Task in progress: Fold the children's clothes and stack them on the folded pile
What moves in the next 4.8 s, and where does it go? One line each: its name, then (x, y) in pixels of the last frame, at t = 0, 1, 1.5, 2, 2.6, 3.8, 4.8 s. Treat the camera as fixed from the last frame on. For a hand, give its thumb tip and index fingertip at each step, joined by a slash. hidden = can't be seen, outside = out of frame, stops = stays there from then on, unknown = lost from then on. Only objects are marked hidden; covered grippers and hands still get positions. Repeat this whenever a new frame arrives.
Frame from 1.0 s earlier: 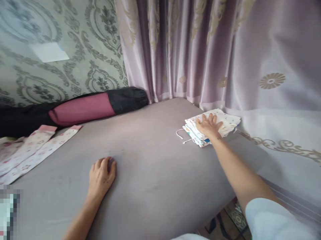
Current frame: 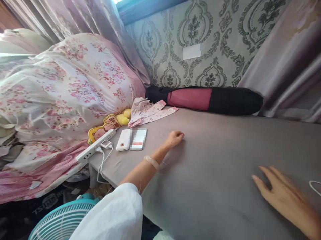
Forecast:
pink heart-print long-sleeve child's shirt: (149, 113) (150, 113) (154, 111) (168, 121) (195, 138) (228, 133) (234, 111)
left hand: (182, 135)/(184, 136) (137, 120)/(136, 120) (148, 108)/(149, 110) unknown

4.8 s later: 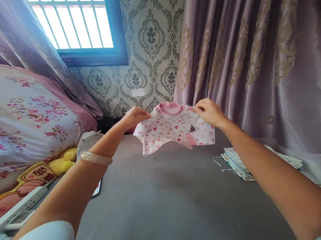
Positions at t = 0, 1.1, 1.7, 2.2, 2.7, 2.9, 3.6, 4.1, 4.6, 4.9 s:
pink heart-print long-sleeve child's shirt: (172, 129) (174, 142) (168, 185) (168, 186) (166, 180) (166, 181) (166, 179) (165, 176) stops
left hand: (147, 111)/(145, 112) (134, 120)/(137, 117) (144, 141)/(144, 142) (148, 150)/(149, 151) (148, 149)/(148, 150) (155, 149)/(153, 150) (150, 149)/(146, 151) (128, 172)/(122, 170) (128, 156)/(129, 156) (126, 152)/(128, 146)
right hand: (193, 106)/(194, 109) (212, 114)/(208, 113) (192, 137)/(191, 139) (183, 150)/(184, 152) (180, 147)/(180, 148) (173, 147)/(173, 147) (178, 149)/(179, 147) (214, 166)/(215, 161) (212, 156)/(213, 157) (214, 149)/(207, 144)

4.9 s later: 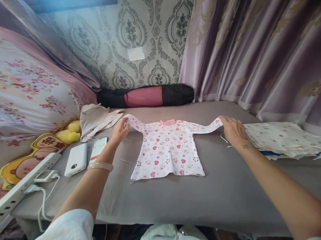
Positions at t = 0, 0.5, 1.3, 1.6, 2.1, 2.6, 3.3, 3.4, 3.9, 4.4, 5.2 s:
left hand: (127, 125)/(129, 119) (125, 136)/(125, 132) (148, 131)/(149, 128) (144, 132)/(141, 129) (143, 154)/(138, 163) (142, 156)/(137, 163) (164, 141)/(162, 135) (160, 137)/(158, 131) (165, 129)/(164, 124) (164, 128)/(162, 123) (177, 130)/(177, 128)
right hand: (226, 125)/(218, 119) (225, 134)/(222, 131) (190, 129)/(190, 124) (196, 128)/(194, 126) (195, 153)/(200, 161) (199, 160)/(206, 170) (173, 142)/(174, 135) (175, 138)/(177, 131) (170, 129)/(172, 123) (172, 132)/(174, 126) (230, 139)/(227, 139)

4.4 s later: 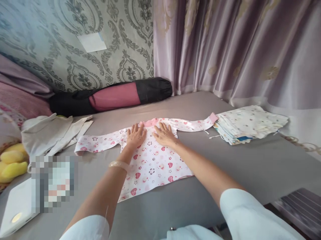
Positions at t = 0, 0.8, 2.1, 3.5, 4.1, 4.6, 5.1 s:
left hand: (145, 130)/(142, 125) (159, 130)/(159, 128) (178, 128)/(174, 120) (131, 127)/(131, 124) (134, 130)/(135, 126) (131, 132)/(133, 130) (131, 134)/(134, 131)
right hand: (153, 134)/(155, 126) (210, 130)/(207, 130) (194, 99)/(193, 91) (139, 136)/(139, 124) (140, 134)/(136, 134) (147, 131)/(152, 123) (158, 127)/(165, 120)

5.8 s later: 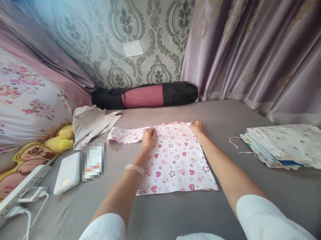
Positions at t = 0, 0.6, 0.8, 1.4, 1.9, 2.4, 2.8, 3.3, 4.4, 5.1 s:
left hand: (153, 131)/(156, 131) (153, 131)/(156, 131) (156, 131)/(157, 128) (162, 135)/(161, 128) (163, 134)/(159, 127) (161, 133)/(155, 127) (151, 128)/(149, 125) (111, 133)/(114, 137) unknown
right hand: (192, 123)/(193, 124) (195, 124)/(194, 122) (191, 125)/(190, 121) (169, 130)/(175, 123) (177, 129)/(184, 124) (182, 129)/(189, 124) (180, 129)/(186, 123) (147, 134)/(150, 127) (143, 133)/(147, 127) (188, 124)/(177, 126)

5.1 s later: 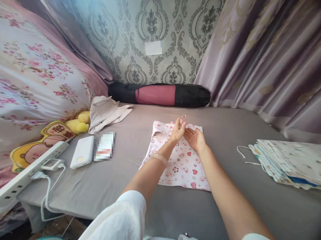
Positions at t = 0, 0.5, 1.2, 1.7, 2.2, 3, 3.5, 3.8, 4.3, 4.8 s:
left hand: (184, 122)/(182, 118) (168, 131)/(169, 124) (168, 129)/(162, 125) (168, 130)/(162, 125) (175, 129)/(172, 123) (172, 129)/(167, 124) (169, 130)/(167, 125) (167, 131)/(164, 125) (164, 131)/(159, 125) (153, 155)/(148, 145)
right hand: (197, 127)/(185, 127) (189, 131)/(188, 127) (195, 132)/(199, 125) (197, 134)/(195, 128) (186, 132)/(185, 127) (182, 131)/(185, 125) (187, 132)/(188, 126) (188, 132)/(190, 127) (192, 135)/(195, 128) (205, 166)/(207, 155)

